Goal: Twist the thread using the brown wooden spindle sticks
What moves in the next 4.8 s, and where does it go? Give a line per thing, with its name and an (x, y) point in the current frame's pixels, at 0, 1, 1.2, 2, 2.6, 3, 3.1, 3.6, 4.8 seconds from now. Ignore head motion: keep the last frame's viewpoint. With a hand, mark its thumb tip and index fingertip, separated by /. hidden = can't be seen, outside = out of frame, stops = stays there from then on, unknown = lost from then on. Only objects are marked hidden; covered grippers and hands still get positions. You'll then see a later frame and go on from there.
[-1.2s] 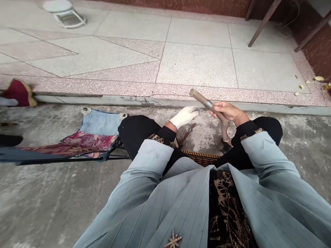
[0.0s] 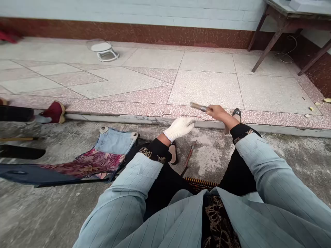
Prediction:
brown wooden spindle stick: (208, 110) (216, 107) (215, 111) (218, 106) (213, 117) (212, 119) (214, 112) (214, 115) (211, 122)
left hand: (193, 124)/(194, 125) (199, 126)/(200, 130) (197, 126)/(199, 127) (202, 126)/(204, 130) (195, 126)/(196, 124) (195, 125)/(197, 128) (196, 127)/(199, 131) (199, 133)/(199, 137) (196, 128)/(196, 131)
right hand: (206, 113)/(206, 112) (214, 109)/(214, 110) (215, 113)/(214, 113) (216, 107)/(216, 109) (213, 121)/(212, 120) (214, 124)/(208, 124) (215, 115)/(212, 115) (212, 118)/(212, 118) (210, 125)/(210, 124)

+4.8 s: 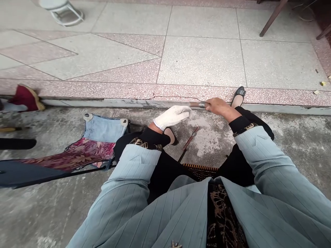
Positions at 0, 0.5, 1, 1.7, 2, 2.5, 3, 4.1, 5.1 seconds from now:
brown wooden spindle stick: (207, 105) (204, 110) (214, 101) (212, 102) (215, 100) (209, 126) (216, 93) (220, 92) (208, 106)
left hand: (189, 114)/(190, 117) (190, 110)/(190, 113) (193, 116)/(194, 119) (198, 112)/(197, 117) (197, 116)/(197, 119) (196, 120)/(196, 122) (196, 115)/(198, 118) (197, 118)/(196, 122) unknown
right hand: (206, 109)/(206, 107) (208, 115)/(198, 112) (210, 102)/(210, 100) (213, 108)/(207, 104) (212, 103)/(211, 101) (211, 128)/(208, 128) (214, 92)/(214, 92) (219, 92)/(217, 92) (211, 111)/(203, 107)

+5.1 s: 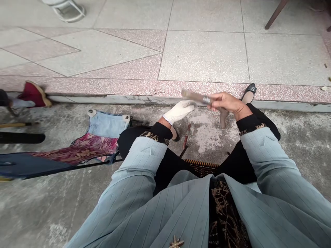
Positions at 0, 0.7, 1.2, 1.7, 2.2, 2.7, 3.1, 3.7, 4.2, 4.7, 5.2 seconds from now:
brown wooden spindle stick: (209, 101) (216, 93) (212, 113) (216, 92) (212, 115) (214, 94) (221, 86) (214, 97) (211, 117) (218, 90) (214, 119)
coil of translucent thread: hidden (195, 108) (189, 103) (197, 110) (194, 109) (198, 108) (195, 105) (202, 110) (198, 107) (198, 107) (199, 113)
right hand: (212, 107)/(204, 103) (214, 96)/(212, 92) (216, 117)/(208, 114) (213, 94)/(211, 92) (215, 119)/(210, 117) (216, 97)/(210, 95) (220, 87)/(217, 85) (213, 101)/(212, 95) (217, 120)/(206, 116) (216, 92)/(213, 88) (217, 122)/(211, 120)

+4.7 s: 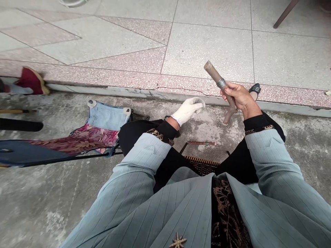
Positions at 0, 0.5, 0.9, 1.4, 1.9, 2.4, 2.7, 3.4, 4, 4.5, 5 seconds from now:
brown wooden spindle stick: (223, 87) (217, 117) (224, 92) (221, 94) (218, 119) (226, 85) (220, 95) (222, 96) (218, 107) (221, 94) (220, 100)
coil of translucent thread: (202, 104) (203, 110) (202, 103) (207, 110) (201, 106) (204, 106) (207, 111) (203, 104) (203, 108) (199, 101) (204, 108)
left hand: (204, 105)/(205, 106) (204, 113)/(205, 114) (206, 104)/(205, 106) (208, 113)/(209, 115) (202, 110)/(203, 111) (206, 109)/(207, 111) (208, 115)/(209, 116) (206, 107)/(206, 108) (203, 111)/(204, 113) (200, 104)/(203, 105) (204, 111)/(206, 111)
right hand: (222, 89)/(218, 86) (220, 120)/(214, 118) (227, 95)/(218, 91) (219, 98)/(218, 92) (222, 121)/(215, 120) (225, 89)/(221, 85) (218, 99)/(217, 94) (224, 102)/(215, 95) (221, 110)/(217, 107) (222, 101)/(215, 93) (220, 104)/(218, 99)

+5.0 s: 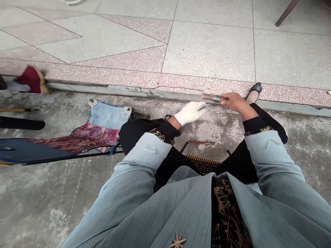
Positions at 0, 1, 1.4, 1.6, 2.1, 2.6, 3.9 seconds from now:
brown wooden spindle stick: (220, 99) (224, 90) (218, 112) (218, 121) (222, 92) (218, 121) (222, 92)
right hand: (221, 103)/(218, 98) (221, 95)/(220, 88) (221, 116)/(215, 113) (223, 124)/(213, 122) (219, 96)/(218, 90) (222, 122)/(215, 121) (222, 95)/(219, 92)

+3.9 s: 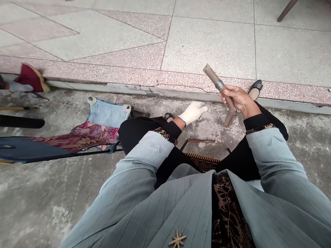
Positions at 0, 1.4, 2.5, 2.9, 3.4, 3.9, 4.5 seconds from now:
brown wooden spindle stick: (222, 90) (220, 91) (225, 87) (221, 92) (217, 116) (225, 86) (214, 115)
left hand: (207, 108)/(209, 111) (211, 107)/(211, 112) (210, 103)/(209, 108) (212, 112)/(209, 117) (203, 109)/(202, 111) (210, 106)/(208, 111) (201, 108)/(201, 110)
right hand: (222, 92)/(219, 90) (219, 96)/(215, 88) (226, 91)/(219, 85) (219, 96)/(217, 90) (220, 118)/(214, 117) (223, 89)/(218, 86) (216, 118)/(210, 114)

